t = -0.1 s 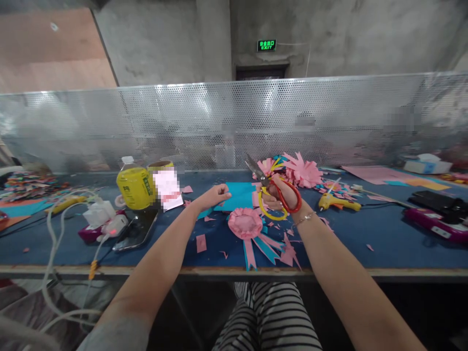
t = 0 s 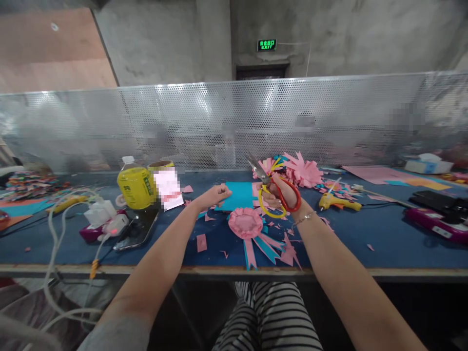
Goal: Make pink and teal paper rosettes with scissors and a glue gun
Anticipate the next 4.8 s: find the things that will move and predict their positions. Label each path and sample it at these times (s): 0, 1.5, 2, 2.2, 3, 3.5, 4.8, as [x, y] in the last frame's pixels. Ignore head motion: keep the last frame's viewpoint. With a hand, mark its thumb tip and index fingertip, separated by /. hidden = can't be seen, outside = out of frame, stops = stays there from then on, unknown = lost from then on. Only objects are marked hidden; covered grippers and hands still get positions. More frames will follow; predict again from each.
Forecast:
red and yellow scissors: [269, 187] [263, 195] [262, 192] [262, 192] [261, 192] [264, 193] [275, 182]
teal paper strip: [212, 208] [231, 161] [242, 170] [243, 170] [246, 169] [244, 173] [248, 185]
left hand: [233, 193]/[227, 197] [218, 175]/[219, 177] [228, 181]/[228, 182] [228, 181]/[228, 183] [229, 181]/[228, 183] [229, 182]/[229, 184] [237, 190]/[234, 195]
right hand: [271, 172]/[261, 190] [252, 195]/[257, 192] [252, 192]/[255, 193] [252, 191]/[256, 192] [252, 190]/[257, 193] [259, 194]/[259, 195] [263, 181]/[264, 178]

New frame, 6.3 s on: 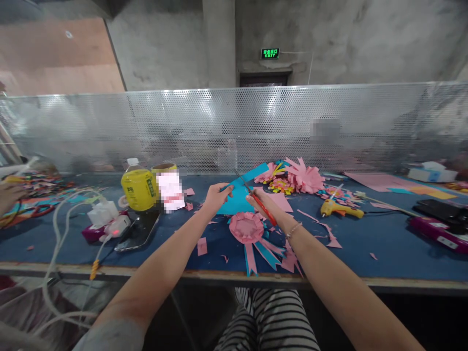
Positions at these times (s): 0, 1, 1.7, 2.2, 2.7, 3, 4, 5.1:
red and yellow scissors: [259, 202] [265, 202] [281, 202] [288, 205] stops
teal paper strip: [246, 178] [231, 182] [238, 203] [237, 204] [238, 198] [241, 202] [239, 201] [242, 204]
yellow glue gun: [339, 209] [339, 209] [339, 209] [337, 191] [334, 177] [327, 168] [274, 188] [270, 191]
left hand: [234, 186]/[231, 195] [230, 186]/[230, 189] [232, 207]/[231, 203] [235, 200]/[230, 205] [240, 199]/[234, 200] [239, 199]/[229, 205] [234, 198]/[233, 201] [238, 202]/[237, 203]
right hand: [246, 199]/[251, 201] [254, 194]/[257, 196] [280, 200]/[279, 198] unknown

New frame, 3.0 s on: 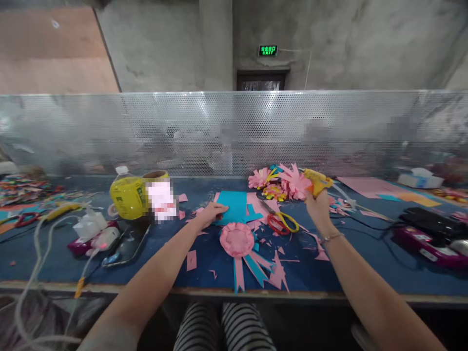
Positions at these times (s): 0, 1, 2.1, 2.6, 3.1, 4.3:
yellow glue gun: [317, 180] [265, 198] [262, 200] [262, 200] [266, 208] [278, 214]
left hand: [230, 209]/[221, 214] [226, 208]/[225, 209] [230, 211]/[229, 212] [232, 214]/[231, 215] [232, 206]/[228, 203] [237, 209]/[235, 205]
right hand: [307, 190]/[311, 186] [264, 208]/[272, 201] [265, 210]/[270, 205] [265, 208]/[270, 205] [266, 211]/[271, 202] [243, 210]/[242, 212]

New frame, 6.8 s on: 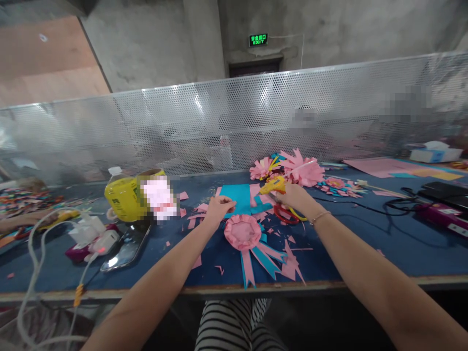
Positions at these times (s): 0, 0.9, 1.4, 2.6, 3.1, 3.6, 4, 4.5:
teal paper strip: [238, 205] [244, 205] [243, 205] [238, 201] [243, 200] [248, 200] [264, 184] [267, 180]
yellow glue gun: hidden [262, 183] [262, 183] [274, 187] [289, 202] stops
pink rosette with teal tails: [243, 232] [243, 232] [243, 232] [243, 232] [243, 232] [243, 232] [243, 233] [238, 220]
left hand: [238, 201]/[234, 204] [243, 205]/[238, 207] [241, 204]/[236, 206] [237, 199]/[232, 201] [241, 198]/[237, 199] [246, 202]/[240, 199] [239, 222]/[242, 215] [235, 207]/[238, 199]

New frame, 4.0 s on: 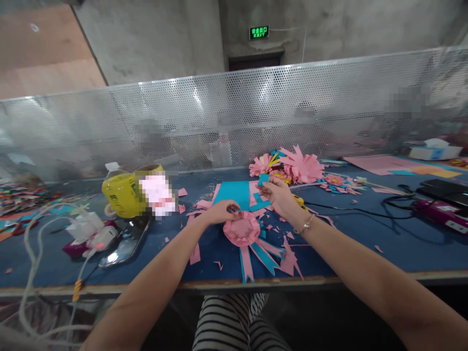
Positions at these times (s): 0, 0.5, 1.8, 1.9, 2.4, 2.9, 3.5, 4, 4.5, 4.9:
teal paper strip: [263, 180] [267, 177] [248, 200] [247, 199] [256, 180] hidden hidden hidden hidden hidden
pink rosette with teal tails: [242, 229] [236, 216] [238, 227] [238, 227] [231, 195] [229, 178] [235, 183] [235, 183] [237, 185] [226, 176]
left hand: [238, 218]/[241, 211] [234, 204]/[237, 195] [231, 213]/[231, 210] [231, 216]/[230, 211] [223, 194]/[218, 192] [221, 183]/[215, 184] [228, 186]/[222, 184] [228, 187]/[221, 184] [230, 188]/[224, 185] [222, 183]/[214, 181]
right hand: [262, 182]/[267, 183] [265, 181]/[269, 180] [248, 206]/[249, 205] [249, 205]/[249, 204] [260, 189]/[263, 187] [239, 205]/[244, 202] [241, 201]/[246, 198] [246, 201]/[243, 193] [243, 201]/[244, 194] [253, 190]/[251, 185]

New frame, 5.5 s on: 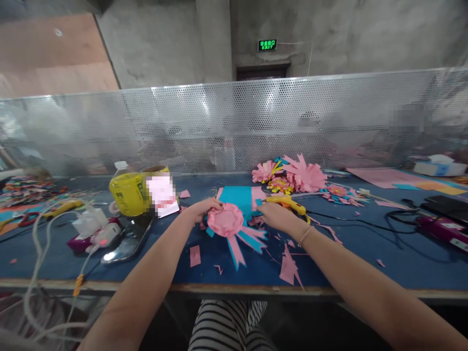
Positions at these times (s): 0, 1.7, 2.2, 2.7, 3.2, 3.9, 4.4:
short teal paper strip: [256, 214] [236, 190] stops
yellow glue gun: [288, 203] [281, 201] [279, 183] [264, 183] stops
left hand: [222, 210]/[223, 207] [234, 199]/[231, 195] [234, 199]/[227, 194] stops
right hand: [263, 215]/[259, 214] [287, 209]/[288, 209] [289, 195]/[286, 192] [269, 193]/[276, 185] stops

